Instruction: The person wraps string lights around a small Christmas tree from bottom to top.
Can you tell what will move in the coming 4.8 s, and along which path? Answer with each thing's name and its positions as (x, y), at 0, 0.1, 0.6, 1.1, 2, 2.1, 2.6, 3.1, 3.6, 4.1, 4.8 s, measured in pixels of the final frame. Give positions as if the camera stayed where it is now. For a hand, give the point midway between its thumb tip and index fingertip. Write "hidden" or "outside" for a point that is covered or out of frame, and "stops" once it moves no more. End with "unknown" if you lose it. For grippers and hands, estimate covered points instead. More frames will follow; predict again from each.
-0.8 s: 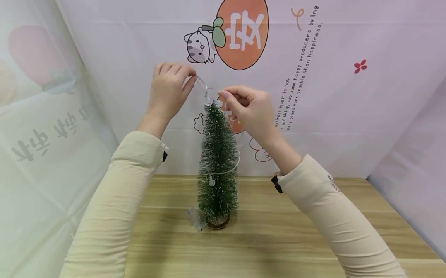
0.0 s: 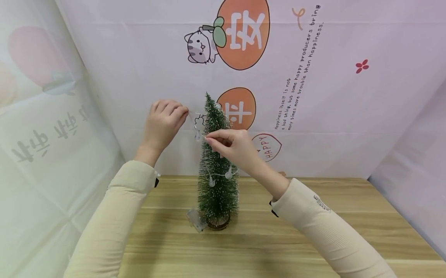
string lights with small clear bulbs: (213, 147) (212, 145) (210, 140) (216, 140) (224, 140) (224, 140) (227, 139) (228, 139) (223, 139) stops
left hand: (191, 111) (191, 114) (192, 116) (192, 122) (196, 131) (197, 131) (205, 132) (212, 137) (212, 138) (206, 127) (217, 114)
right hand: (210, 140) (213, 142) (220, 143) (236, 145) (283, 144) (284, 145) (296, 132) (298, 127) (297, 119) (286, 103) (274, 85)

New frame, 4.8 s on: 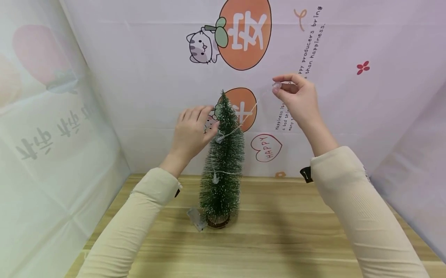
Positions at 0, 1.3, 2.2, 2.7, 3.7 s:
left hand: (219, 114) (230, 107) (226, 111) (223, 110) (220, 110)
right hand: (276, 86) (252, 78) (234, 85) (225, 99) (238, 111)

